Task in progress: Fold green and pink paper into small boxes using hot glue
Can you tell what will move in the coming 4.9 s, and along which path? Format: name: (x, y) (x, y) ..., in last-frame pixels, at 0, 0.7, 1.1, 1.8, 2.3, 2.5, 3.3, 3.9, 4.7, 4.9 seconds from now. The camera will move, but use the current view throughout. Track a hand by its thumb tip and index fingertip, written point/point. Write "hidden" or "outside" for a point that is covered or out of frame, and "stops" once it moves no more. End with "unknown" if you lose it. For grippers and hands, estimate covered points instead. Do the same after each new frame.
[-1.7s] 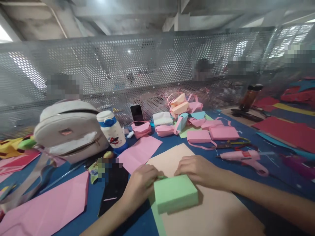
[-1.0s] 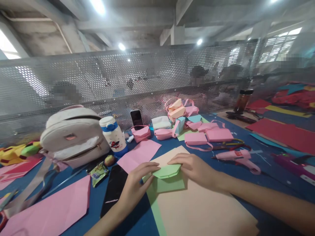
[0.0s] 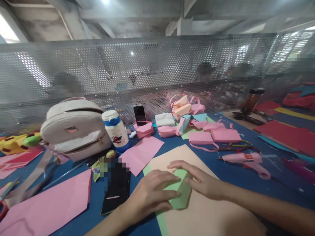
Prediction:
left hand: (175, 210)/(182, 195) (179, 212)/(182, 188) (178, 212)/(171, 160) (179, 219)/(166, 158) (178, 221)/(172, 167) (176, 214)/(176, 204) (181, 220)/(179, 210) (178, 214)/(177, 210) (177, 205)/(176, 203) (177, 205)/(173, 201)
right hand: (183, 180)/(171, 169) (182, 170)/(176, 165) (182, 171)/(176, 164) (188, 189)/(180, 189) (187, 191)/(180, 189) (186, 191)/(179, 189) (186, 194)/(179, 192) stops

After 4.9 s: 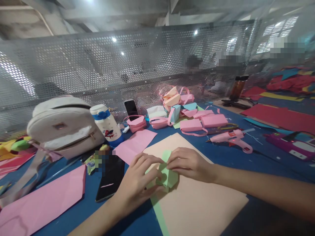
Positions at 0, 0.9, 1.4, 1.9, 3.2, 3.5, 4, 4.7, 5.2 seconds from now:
green paper box: (168, 172) (168, 171) (168, 162) (166, 158) (166, 158) (165, 157) (164, 156) (167, 161) (164, 159)
left hand: (165, 182)/(161, 179) (160, 177)/(165, 181) (162, 168)/(168, 158) (157, 161)/(165, 159) (157, 162)/(159, 167) (154, 163)/(154, 168) (154, 163)/(154, 163) (159, 170)/(160, 164) (162, 174)/(163, 169)
right hand: (172, 170)/(168, 170) (173, 169)/(168, 169) (171, 156)/(170, 156) (173, 152)/(174, 154) (173, 150)/(175, 153) (173, 151)/(176, 152) (174, 149)/(175, 148) (175, 148)/(167, 144) (175, 147)/(168, 144)

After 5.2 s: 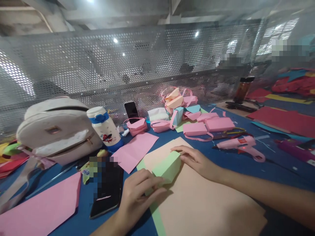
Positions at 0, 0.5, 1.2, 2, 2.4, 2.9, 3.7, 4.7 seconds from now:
green paper box: (167, 168) (169, 165) (166, 165) (172, 174) (173, 172) (172, 172) (166, 171) (165, 168)
left hand: (166, 188)/(167, 181) (158, 179)/(166, 163) (155, 172)/(157, 161) (166, 187)/(167, 176) (161, 187)/(172, 173) (164, 187)/(174, 172) (159, 178)/(159, 162) (159, 175)/(159, 159)
right hand: (180, 155)/(171, 151) (181, 157)/(172, 151) (179, 158)/(170, 153) (179, 156)/(171, 156) (179, 158)/(169, 155) (178, 166)/(167, 153) (177, 163)/(171, 156) (177, 163)/(176, 154)

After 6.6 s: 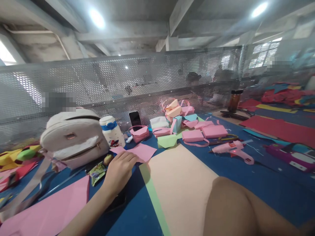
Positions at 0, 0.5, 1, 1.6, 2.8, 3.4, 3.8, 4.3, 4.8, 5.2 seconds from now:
creased pink paper sheet: (138, 153) (143, 155) (182, 185) (190, 206) (183, 192) (178, 190) (179, 192) (188, 194) (205, 199) (198, 185)
left hand: (130, 160)/(140, 159) (118, 152)/(130, 146) (159, 215)/(175, 202) (152, 176)/(157, 166) (158, 187)/(171, 177) (161, 197)/(172, 184) (164, 198)/(174, 190) (168, 202)/(178, 195) (183, 222)/(194, 206) (176, 200)/(178, 189)

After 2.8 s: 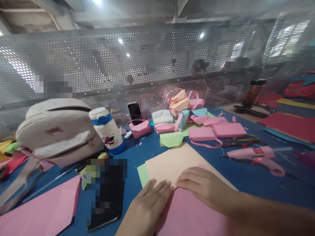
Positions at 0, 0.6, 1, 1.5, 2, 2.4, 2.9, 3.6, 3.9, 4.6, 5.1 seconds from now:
creased pink paper sheet: (192, 211) (185, 209) (187, 212) (199, 218) (225, 229) (214, 206) (188, 190) (180, 189) (180, 188) (180, 188) (175, 186)
left hand: (159, 200)/(175, 188) (163, 215)/(177, 197) (167, 220)/(180, 205) (173, 229)/(185, 214) outside (183, 222)/(185, 207) (175, 204)/(175, 212) (160, 206)/(158, 217) (155, 206)/(158, 215) (157, 235)/(173, 216) outside/(165, 226)
right hand: (187, 185)/(173, 186) (189, 201)/(173, 193) (190, 201)/(178, 194) (185, 182)/(180, 184) (186, 190)/(184, 194) outside/(195, 234) (201, 206)/(210, 215) (195, 201)/(202, 206) (202, 199)/(204, 207) (203, 197)/(203, 205) (196, 190)/(195, 193)

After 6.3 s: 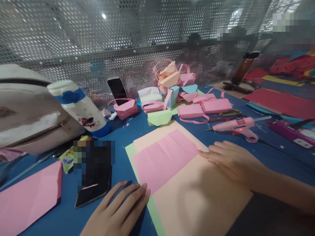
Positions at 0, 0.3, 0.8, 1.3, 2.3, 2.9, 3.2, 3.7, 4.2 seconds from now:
creased pink paper sheet: (165, 159) (167, 161) (166, 155) (168, 153) (168, 162) (165, 161) (165, 162) (168, 162) (168, 155)
left hand: (133, 214)/(152, 196) (138, 185)/(152, 181) (166, 174)/(169, 179) (170, 175)/(182, 167) (117, 215)/(149, 198) (120, 225)/(146, 200) (124, 223)/(146, 200) (119, 223)/(146, 203) (193, 178)/(193, 172)
right hand: (214, 157)/(199, 155) (196, 145)/(192, 146) (184, 160)/(190, 163) (192, 161)/(186, 164) (198, 180)/(189, 168) (160, 217)/(147, 203) (180, 187)/(169, 184) (217, 158)/(207, 160) (209, 165)/(201, 164)

